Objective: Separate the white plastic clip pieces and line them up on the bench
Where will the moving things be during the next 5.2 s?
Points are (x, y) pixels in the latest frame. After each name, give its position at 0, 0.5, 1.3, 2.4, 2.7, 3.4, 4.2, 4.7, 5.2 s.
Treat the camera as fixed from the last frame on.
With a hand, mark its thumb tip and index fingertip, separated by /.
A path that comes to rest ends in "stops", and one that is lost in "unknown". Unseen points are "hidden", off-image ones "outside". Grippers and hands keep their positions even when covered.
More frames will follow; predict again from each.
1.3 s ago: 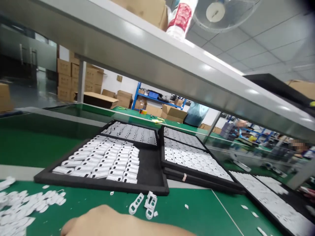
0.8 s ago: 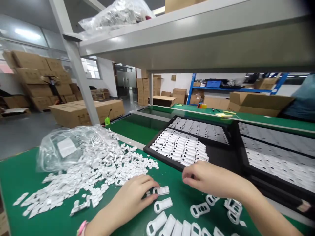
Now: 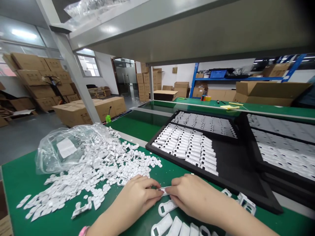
white plastic clip shell: (163, 191) (165, 190) (163, 181) stops
white plastic clip shell: (206, 211) (206, 211) (207, 209) (161, 193) (162, 191) (162, 191) (168, 191) stops
small white plastic button insert: hidden hidden hidden hidden (156, 181) (165, 174) (171, 189) stops
left hand: (160, 196)/(162, 197) (162, 194)/(162, 197) (160, 185)/(160, 184) (153, 187)/(152, 189) (152, 175)/(152, 181) (162, 176)/(166, 179) (163, 197)/(165, 197) (163, 195)/(167, 194) (165, 194)/(167, 196)

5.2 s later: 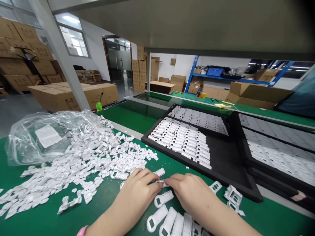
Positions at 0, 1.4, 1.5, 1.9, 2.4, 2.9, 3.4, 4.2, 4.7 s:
white plastic clip shell: (162, 184) (167, 199) stops
white plastic clip shell: (215, 187) (170, 185) stops
small white plastic button insert: hidden hidden hidden hidden (148, 170) (149, 173) (166, 174) (176, 169) (173, 186)
left hand: (160, 187)/(162, 189) (143, 170)/(144, 165) (143, 170)/(144, 168) (143, 167)/(143, 169) (145, 171)/(146, 170) (146, 172)/(144, 173) (162, 174)/(161, 176) (165, 193)/(168, 195) (165, 195)/(168, 197)
right hand: (177, 185)/(166, 187) (174, 186)/(168, 186) (173, 187)/(168, 187) (174, 185)/(170, 189) (174, 183)/(172, 190) (174, 182)/(172, 189) (168, 177)/(167, 180) (176, 169)/(174, 170) (175, 181)/(176, 186)

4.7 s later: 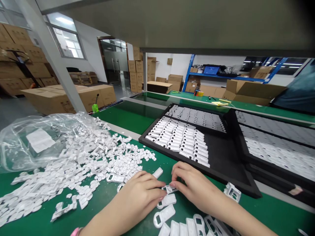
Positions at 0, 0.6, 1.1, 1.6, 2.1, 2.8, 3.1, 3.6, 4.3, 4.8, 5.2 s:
white plastic clip shell: (169, 189) (169, 182) (169, 186) (171, 189) (171, 190) (171, 191) (171, 192) (172, 192) (173, 192) (180, 216) (179, 217)
white plastic clip shell: (232, 192) (232, 192) (232, 192) (232, 192) (232, 192) (232, 192) (232, 192) (232, 192) (232, 192) (231, 209) (173, 185)
left hand: (163, 196)/(167, 198) (163, 190)/(169, 190) (164, 195)/(167, 194) (166, 200)/(165, 197) (165, 199)/(165, 196) (166, 203)/(165, 198) (167, 201)/(166, 197) (166, 202)/(166, 198) (167, 202)/(171, 202) (169, 217)/(178, 216) (164, 202)/(170, 203)
right hand: (173, 182)/(175, 187) (176, 194)/(176, 195) (179, 192)/(173, 191) (181, 193)/(172, 194) (179, 194)/(171, 194) (181, 199)/(172, 194) (181, 198)/(172, 193) (181, 200)/(174, 193) (247, 204)/(237, 199) (232, 212)/(233, 219) (179, 192)/(178, 196)

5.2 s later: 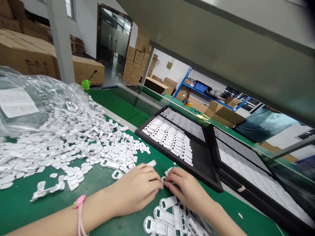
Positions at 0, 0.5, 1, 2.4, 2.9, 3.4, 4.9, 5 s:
white plastic clip shell: (166, 176) (165, 172) (165, 176) (164, 191) (163, 192) (158, 186) (159, 184) (159, 184)
small white plastic button insert: hidden hidden hidden hidden (147, 154) (161, 173) (161, 184) (161, 184)
left hand: (159, 189)/(163, 191) (160, 194)/(161, 185) (158, 191)/(158, 182) (164, 197)/(156, 192) (165, 194)/(156, 194) (156, 194)/(152, 191) (157, 191)/(158, 191) (157, 190)/(159, 191)
right hand: (169, 183)/(166, 187) (170, 174)/(163, 170) (167, 179)/(166, 176) (148, 154)/(145, 156) (149, 154)/(149, 155) (165, 173)/(163, 176) (171, 192)/(162, 190) (171, 193)/(162, 190)

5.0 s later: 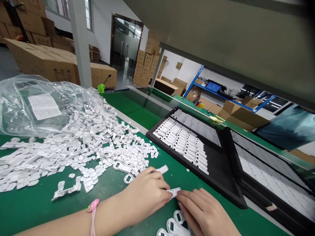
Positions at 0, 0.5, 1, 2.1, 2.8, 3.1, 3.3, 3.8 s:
right hand: (186, 204)/(176, 198) (186, 200)/(175, 197) (185, 199)/(175, 196) (186, 198)/(175, 196) stops

